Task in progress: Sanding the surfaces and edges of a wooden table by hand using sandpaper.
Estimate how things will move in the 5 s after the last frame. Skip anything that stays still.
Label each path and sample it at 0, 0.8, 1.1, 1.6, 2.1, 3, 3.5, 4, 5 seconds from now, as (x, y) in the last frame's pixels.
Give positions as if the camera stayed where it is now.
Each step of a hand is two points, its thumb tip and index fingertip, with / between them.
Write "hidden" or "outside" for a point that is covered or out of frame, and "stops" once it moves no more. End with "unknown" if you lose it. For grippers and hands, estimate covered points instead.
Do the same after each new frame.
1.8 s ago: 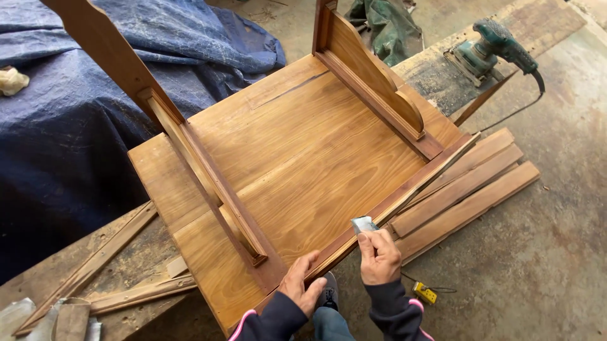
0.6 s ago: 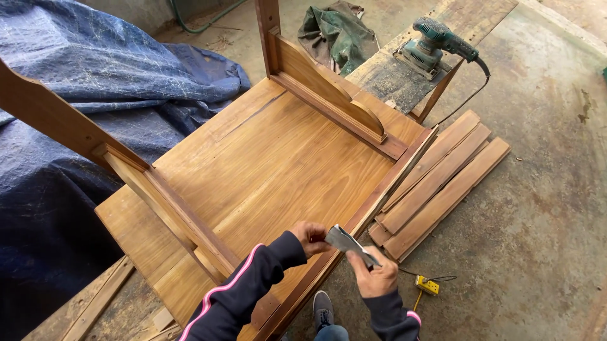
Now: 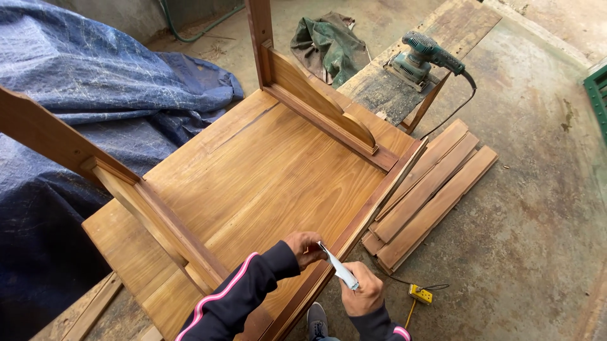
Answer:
folded pale blue sandpaper: (340, 267) (343, 263) (343, 269) (323, 301) (327, 301) (327, 300) (334, 296) (322, 307) outside
left hand: (326, 254)/(325, 251) (329, 253)/(329, 249) (326, 253)/(327, 250) (308, 277)/(321, 268) (310, 278)/(322, 270) (311, 279)/(323, 271) (315, 276)/(326, 269) (306, 281)/(318, 274) outside/(275, 329)
right hand: (339, 269)/(343, 268) (344, 260)/(350, 267) (343, 263)/(346, 267) (341, 298)/(336, 277) (338, 290)/(338, 277) (348, 294)/(341, 275) (337, 294)/(344, 271) (345, 299)/(336, 282) outside

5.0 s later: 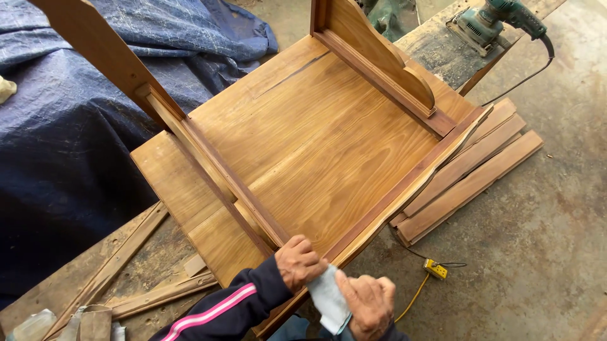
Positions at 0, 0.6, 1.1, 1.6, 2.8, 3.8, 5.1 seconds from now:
folded pale blue sandpaper: (329, 297) (303, 322) (320, 297) (325, 296) (365, 260) (387, 241) (394, 233)
left hand: (316, 272)/(326, 261) (293, 297)/(301, 287) (304, 271)/(315, 263) (306, 279)/(321, 262) (344, 248)/(357, 239) (368, 218)/(374, 217) (366, 213)/(377, 210)
right hand: (346, 294)/(341, 272) (321, 322)/(315, 297) (335, 296)/(329, 275) (337, 302)/(336, 281) (377, 259)/(376, 239) (391, 236)/(398, 223) (393, 231)/(396, 220)

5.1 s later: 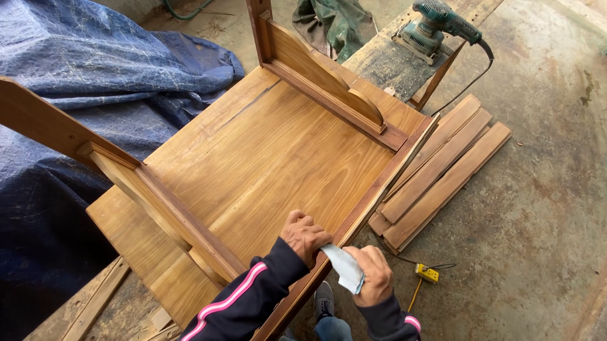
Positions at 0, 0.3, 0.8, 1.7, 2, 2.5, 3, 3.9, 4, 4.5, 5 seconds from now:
folded pale blue sandpaper: (344, 267) (305, 309) (288, 328) outside outside outside (293, 326) (328, 281) (330, 276) outside outside
left hand: (317, 248)/(326, 244) (291, 292)/(302, 283) (282, 301)/(286, 296) (255, 340)/(258, 338) outside (271, 333)/(288, 326) (279, 306)/(296, 301) (314, 261)/(329, 257) (317, 256)/(332, 252) (255, 327)/(272, 321) (265, 328)/(280, 325)
right hand: (342, 265)/(344, 254) (323, 304)/(319, 286) (313, 329)/(304, 303) outside outside outside/(293, 335) (302, 326)/(302, 304) (339, 278)/(334, 258) (338, 274)/(336, 253) outside/(276, 327) outside/(285, 324)

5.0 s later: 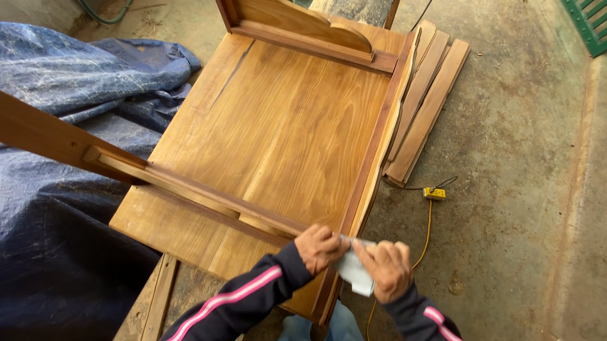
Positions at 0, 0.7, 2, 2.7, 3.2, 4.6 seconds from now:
folded pale blue sandpaper: (354, 265) (337, 298) (333, 295) (323, 323) (335, 303) (343, 290)
left hand: (336, 258)/(350, 248) (319, 283)/(331, 272) (315, 284)/(330, 269) (307, 311)/(321, 300) (317, 292)/(329, 279) (326, 282)/(338, 268)
right hand: (366, 259)/(358, 241) (348, 295)/(340, 278) (345, 294)/(336, 275) (333, 323)/(327, 303) (342, 308)/(333, 286) (352, 291)/(343, 275)

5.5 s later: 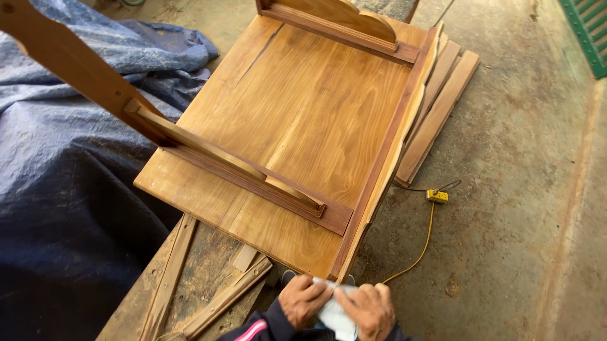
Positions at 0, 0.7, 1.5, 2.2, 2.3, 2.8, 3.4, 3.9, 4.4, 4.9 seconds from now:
folded pale blue sandpaper: (337, 310) (326, 316) (340, 338) outside (318, 340) (329, 316) (353, 314) (351, 253) (357, 245) (357, 257)
left hand: (319, 307)/(331, 289) (315, 314)/(303, 304) (290, 338)/(308, 308) (292, 320)/(313, 299) (292, 324)/(312, 298) (297, 317)/(313, 295) (300, 330)/(279, 311) (329, 256)/(321, 252) (330, 245)/(334, 237) (336, 245)/(332, 242)
right hand: (347, 310)/(342, 286) (336, 312)/(316, 295) (349, 326)/(318, 328) (330, 333)/(301, 330) (331, 329)/(299, 331) (340, 302)/(314, 302) (356, 315)/(338, 304) (341, 268)/(343, 264) (351, 250)/(357, 251) (353, 248)/(357, 250)

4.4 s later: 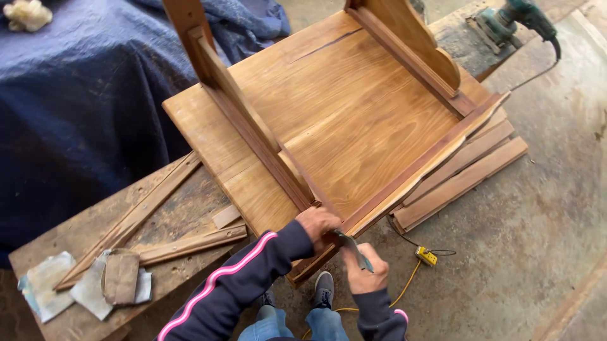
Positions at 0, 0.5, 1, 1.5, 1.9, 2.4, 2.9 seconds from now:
folded pale blue sandpaper: (353, 250) (347, 260) (300, 289) (310, 276) (309, 275) (297, 285) (299, 284)
left hand: (327, 238)/(334, 233) (333, 240)/(331, 235) (291, 268)/(292, 266) (292, 258)/(291, 252) (290, 259)/(289, 257) (283, 271)/(283, 267) (285, 277)/(283, 274)
right hand: (345, 250)/(351, 255) (348, 250)/(351, 253) (303, 284)/(309, 275) (304, 271)/(310, 273) (310, 272)/(314, 271) (300, 280)/(304, 278) (303, 284)/(308, 284)

